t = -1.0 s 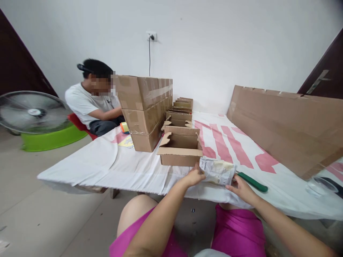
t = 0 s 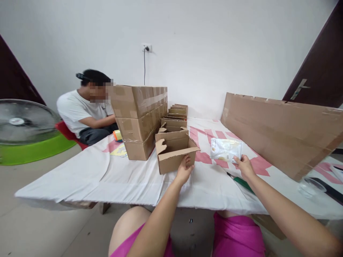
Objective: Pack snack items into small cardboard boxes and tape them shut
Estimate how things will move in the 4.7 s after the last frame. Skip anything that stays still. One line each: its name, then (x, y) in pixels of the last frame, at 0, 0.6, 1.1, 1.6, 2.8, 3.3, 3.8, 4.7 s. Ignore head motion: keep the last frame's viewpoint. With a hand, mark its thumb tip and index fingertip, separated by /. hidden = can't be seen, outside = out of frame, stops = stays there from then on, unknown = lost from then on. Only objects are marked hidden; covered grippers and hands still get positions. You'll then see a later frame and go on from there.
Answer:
white snack packet: (226, 149) (204, 170) (200, 174) (200, 175) (194, 176) (175, 166) (173, 170) (166, 171)
small open cardboard box: (176, 153) (177, 153) (177, 152) (167, 147) (170, 151) stops
small cardboard box with clear tape: hidden hidden hidden (115, 166) (115, 166) (115, 166) (115, 166) (108, 169)
left hand: (193, 165)/(189, 155) (198, 172)/(192, 159) (184, 163)/(180, 149) (146, 157)/(145, 152) (158, 158)/(148, 144) (167, 161)/(162, 148) (156, 156)/(158, 152) (111, 167)/(113, 165)
right hand: (233, 155)/(237, 156) (215, 174)/(215, 172) (210, 180)/(211, 178) (208, 183)/(209, 178) (200, 182)/(204, 181) (178, 172)/(181, 171) (177, 176)/(179, 171) (174, 176)/(180, 175)

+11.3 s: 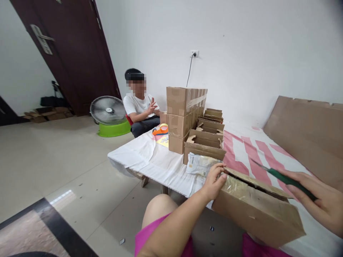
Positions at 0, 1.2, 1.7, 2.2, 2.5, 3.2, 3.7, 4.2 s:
green utility knife: (284, 179) hidden (336, 221) (308, 225) (321, 240) stops

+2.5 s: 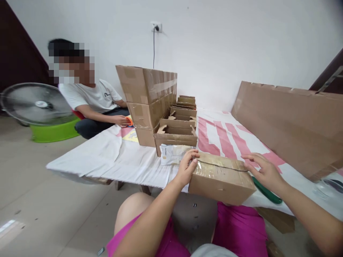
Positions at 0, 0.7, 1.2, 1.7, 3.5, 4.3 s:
right hand: (246, 163)/(242, 158) (222, 167)/(219, 167) (222, 167)/(220, 168) (223, 167)/(223, 170) (243, 191)/(242, 188) (250, 189)/(243, 181)

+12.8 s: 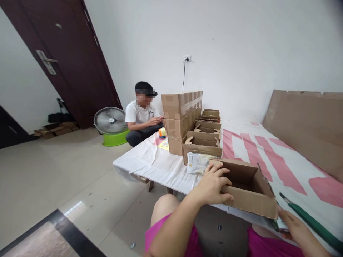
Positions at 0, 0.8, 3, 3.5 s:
small cardboard box with clear tape: (245, 188) (241, 188) hidden (194, 169)
small green and white carton: hidden (262, 143) (232, 189) (231, 190)
left hand: (234, 200)/(232, 186) (254, 153)/(244, 128) unknown

